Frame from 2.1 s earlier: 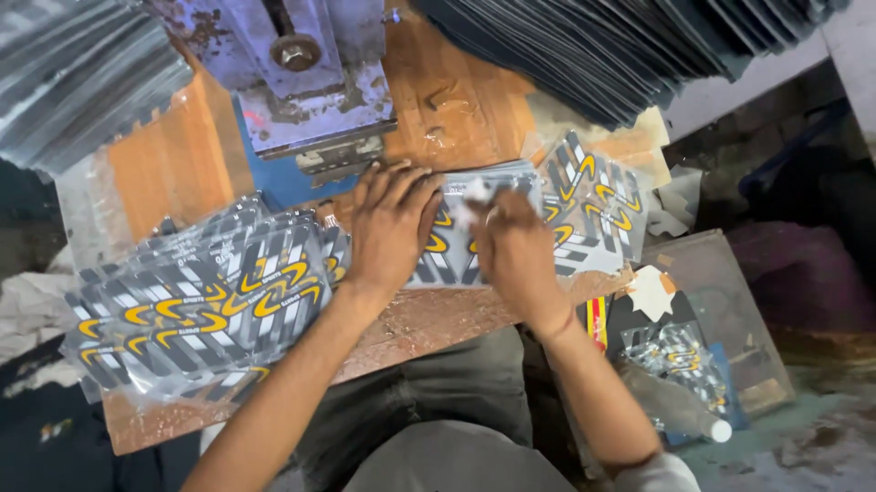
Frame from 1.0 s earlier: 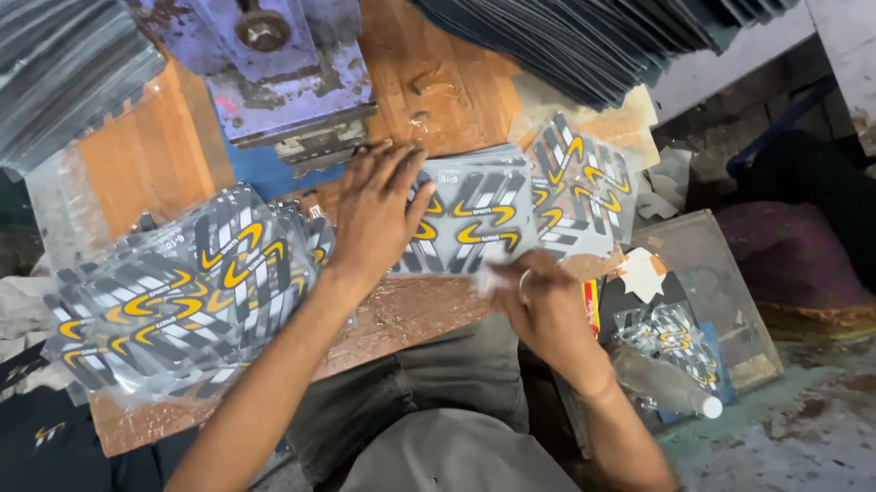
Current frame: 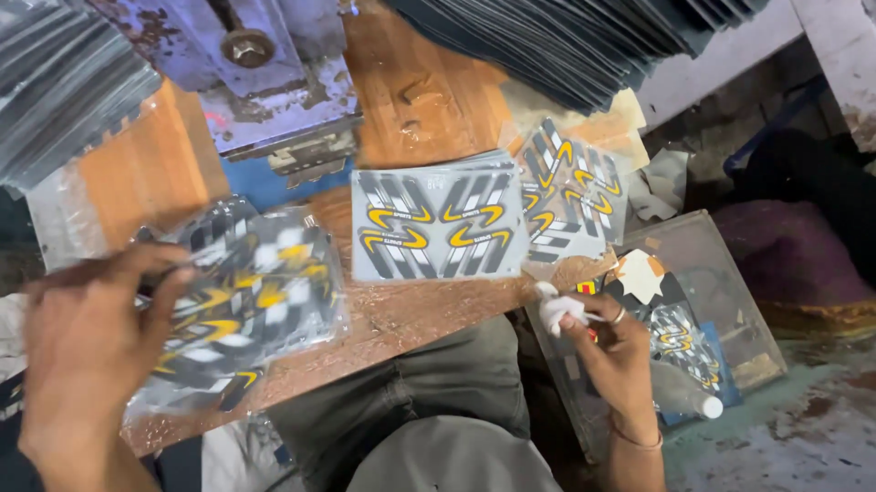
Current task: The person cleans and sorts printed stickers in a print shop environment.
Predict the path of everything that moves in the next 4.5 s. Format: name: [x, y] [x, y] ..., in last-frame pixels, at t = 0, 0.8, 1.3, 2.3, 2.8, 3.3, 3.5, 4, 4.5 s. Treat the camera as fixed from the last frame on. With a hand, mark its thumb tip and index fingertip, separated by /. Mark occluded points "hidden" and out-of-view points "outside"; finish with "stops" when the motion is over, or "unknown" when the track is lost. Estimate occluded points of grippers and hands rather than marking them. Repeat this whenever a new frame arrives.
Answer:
white wiping cloth: [558, 310] [490, 226] [482, 275] [526, 321] [522, 249] [476, 226] [448, 194] [524, 319] [502, 232]
grey and yellow sticker sheet: [239, 301] [193, 300] [193, 300] [193, 300] hidden hidden hidden hidden hidden
grey and yellow sticker sheet: [437, 224] [437, 224] [437, 224] [431, 243] [173, 306] [173, 306] [173, 306] [173, 306] hidden
grey and yellow sticker sheet: hidden hidden hidden [435, 222] [435, 222] [435, 222] [435, 222] [375, 260] [178, 315]
left hand: [185, 276]/[175, 258] [418, 190]/[418, 161] [421, 187]/[416, 167] [374, 226]/[368, 218] [405, 227]/[389, 176] [424, 192]/[414, 160] [416, 191]/[415, 161] [351, 262]/[358, 233] [420, 205]/[408, 156]
right hand: [562, 319]/[563, 300] [503, 237]/[491, 218] [491, 296]/[506, 299] [533, 331]/[531, 318] [528, 253]/[531, 233] [483, 228]/[487, 214] [450, 200]/[449, 184] [530, 334]/[526, 320] [504, 241]/[512, 223]

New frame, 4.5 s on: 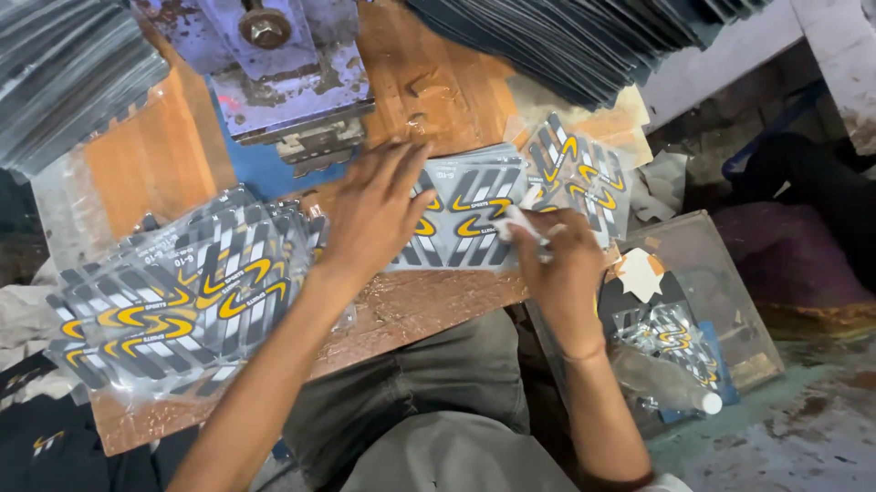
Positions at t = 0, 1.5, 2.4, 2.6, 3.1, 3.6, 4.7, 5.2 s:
white wiping cloth: [515, 223] [556, 313] [483, 285] [511, 252] [480, 279] [390, 306] [194, 220] [186, 217]
loose pile of printed sticker sheets: [185, 297] [185, 297] [185, 297] [185, 297] [185, 297] [215, 274] [152, 287] [152, 282]
grey and yellow sticker sheet: [445, 216] [321, 258] [119, 281] [119, 281] [119, 281] hidden hidden hidden
grey and yellow sticker sheet: hidden [449, 216] [449, 216] [449, 216] [449, 216] [157, 280] [112, 297] [114, 296]
left hand: [434, 194]/[423, 145] [260, 257]/[268, 221] [443, 186]/[437, 155] [441, 188]/[435, 158] [424, 203]/[427, 173] [113, 245]/[111, 227] [183, 368]/[57, 396] [247, 331]/[218, 314]
right hand: [516, 232]/[524, 214] [563, 328]/[562, 316] [494, 296]/[489, 279] [517, 259]/[527, 248] [496, 290]/[502, 264] [403, 315]/[396, 302] [198, 226]/[193, 206] [184, 224]/[193, 207]

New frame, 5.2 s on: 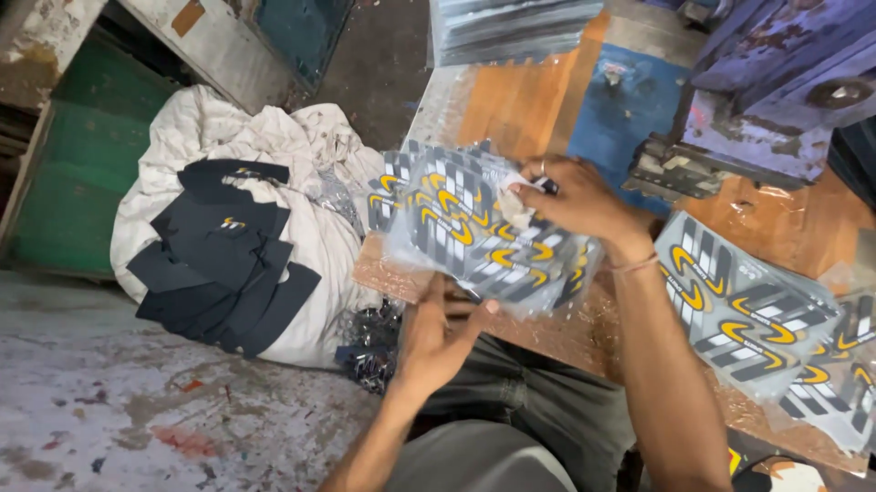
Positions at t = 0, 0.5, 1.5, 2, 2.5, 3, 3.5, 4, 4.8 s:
white wiping cloth: [515, 190] [543, 193] [726, 440] [835, 458] [730, 442] [817, 416] [740, 435] outside [792, 448]
loose pile of printed sticker sheets: [479, 225] [500, 220] [561, 251] stops
grey and yellow sticker sheet: [445, 212] [478, 206] [575, 279] [575, 279] [575, 279] [575, 279] [575, 279] hidden hidden
grey and yellow sticker sheet: [725, 307] [725, 307] [725, 307] [725, 307] [725, 307] [725, 307] [725, 307] [515, 260] [523, 259]
left hand: [495, 309]/[469, 272] [527, 292]/[507, 257] [733, 333]/[746, 300] [713, 321]/[733, 293] [719, 323]/[737, 299] [713, 325]/[742, 302] [719, 325]/[734, 309] [529, 233]/[547, 199] [731, 329]/[753, 300]
right hand: [514, 195]/[521, 185] [538, 203]/[550, 191] [734, 445]/[734, 437] [825, 461]/[844, 456] [735, 457]/[741, 439] [814, 420]/[838, 409] [730, 437]/[729, 420] outside [793, 454]/[809, 432]

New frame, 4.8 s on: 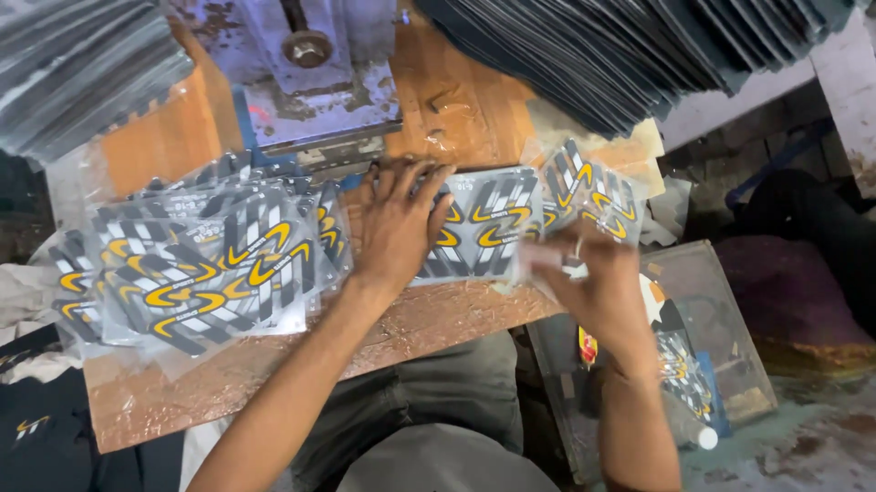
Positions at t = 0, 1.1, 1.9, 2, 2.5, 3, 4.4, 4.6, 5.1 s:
white wiping cloth: [528, 261] [574, 272] [497, 172] [491, 199] [554, 326] [543, 222] [540, 222] [539, 236] [477, 187]
grey and yellow sticker sheet: [465, 225] [233, 267] [229, 273] [229, 273] hidden hidden hidden hidden hidden
grey and yellow sticker sheet: hidden [464, 229] [464, 229] [464, 229] [376, 256] [232, 266] hidden hidden hidden
left hand: [450, 199]/[446, 165] [308, 240]/[295, 195] [453, 200]/[449, 169] [452, 199]/[450, 169] [321, 244]/[319, 225] [461, 199]/[443, 161] [438, 217]/[422, 162] [455, 195]/[440, 162] [450, 198]/[449, 173]
right hand: [534, 264]/[527, 241] [574, 281]/[581, 261] [494, 193]/[489, 175] [485, 203]/[478, 193] [555, 339]/[554, 319] [527, 237]/[527, 226] [537, 231]/[539, 217] [523, 248]/[522, 237] [470, 201]/[473, 196]

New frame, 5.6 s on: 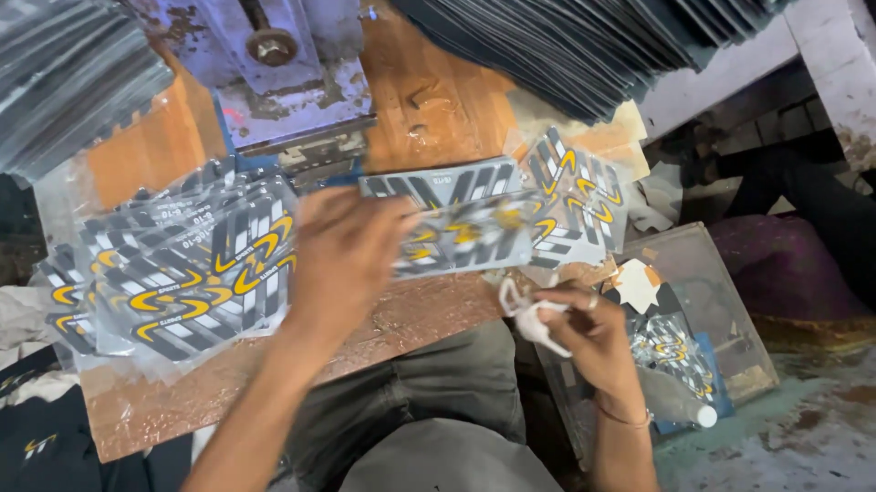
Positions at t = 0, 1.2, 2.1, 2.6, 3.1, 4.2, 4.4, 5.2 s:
white wiping cloth: [531, 317] [480, 161] [534, 231] [499, 307] [462, 288] [500, 287] [468, 180] [556, 328]
grey and yellow sticker sheet: [445, 236] [223, 276] hidden hidden hidden hidden hidden hidden
grey and yellow sticker sheet: hidden hidden hidden hidden hidden [448, 227] [448, 227] [246, 273]
left hand: [408, 222]/[403, 207] [439, 201]/[430, 166] [396, 222]/[383, 175] [445, 198]/[435, 165] [438, 198]/[435, 175] [441, 197]/[435, 168] [440, 198]/[436, 168] [300, 255]/[289, 197]
right hand: [542, 319]/[537, 303] [465, 185]/[465, 180] [536, 232]/[539, 218] [507, 298]/[503, 283] [465, 278]/[459, 269] [513, 290]/[502, 272] [464, 182]/[480, 188] [560, 330]/[561, 311]

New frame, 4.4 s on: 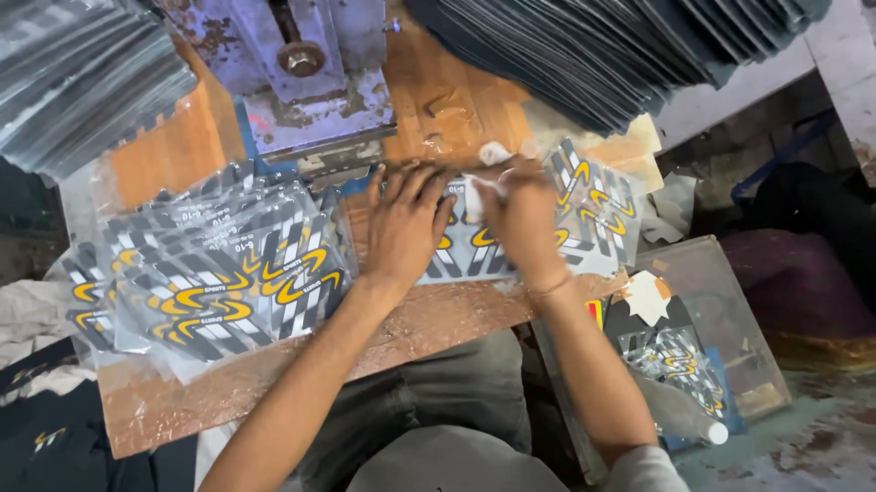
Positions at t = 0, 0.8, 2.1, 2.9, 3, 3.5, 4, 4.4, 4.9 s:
white wiping cloth: [482, 182] [567, 331] [517, 277] [527, 328] [553, 319] [539, 223] [510, 230] [464, 295] [564, 324]
grey and yellow sticker sheet: [461, 230] [264, 270] [232, 290] [232, 290] hidden hidden hidden hidden hidden
grey and yellow sticker sheet: hidden [461, 227] [461, 227] [450, 235] [357, 252] [233, 286] [233, 286] [233, 286] hidden
grey and yellow sticker sheet: hidden hidden hidden hidden [454, 225] [454, 225] [454, 225] [454, 225] [247, 272]
left hand: [454, 199]/[451, 169] [317, 254]/[308, 196] [447, 198]/[446, 172] [418, 239]/[437, 213] [295, 266]/[314, 232] [448, 202]/[434, 167] [443, 198]/[440, 171] [444, 201]/[440, 180] [255, 246]/[252, 211]
right hand: [478, 183]/[494, 190] [571, 333]/[572, 314] [520, 273]/[524, 269] [530, 325]/[527, 307] [561, 323]/[561, 302] [520, 237]/[523, 224] [517, 227]/[516, 208] [468, 293]/[456, 282] [568, 330]/[567, 314]

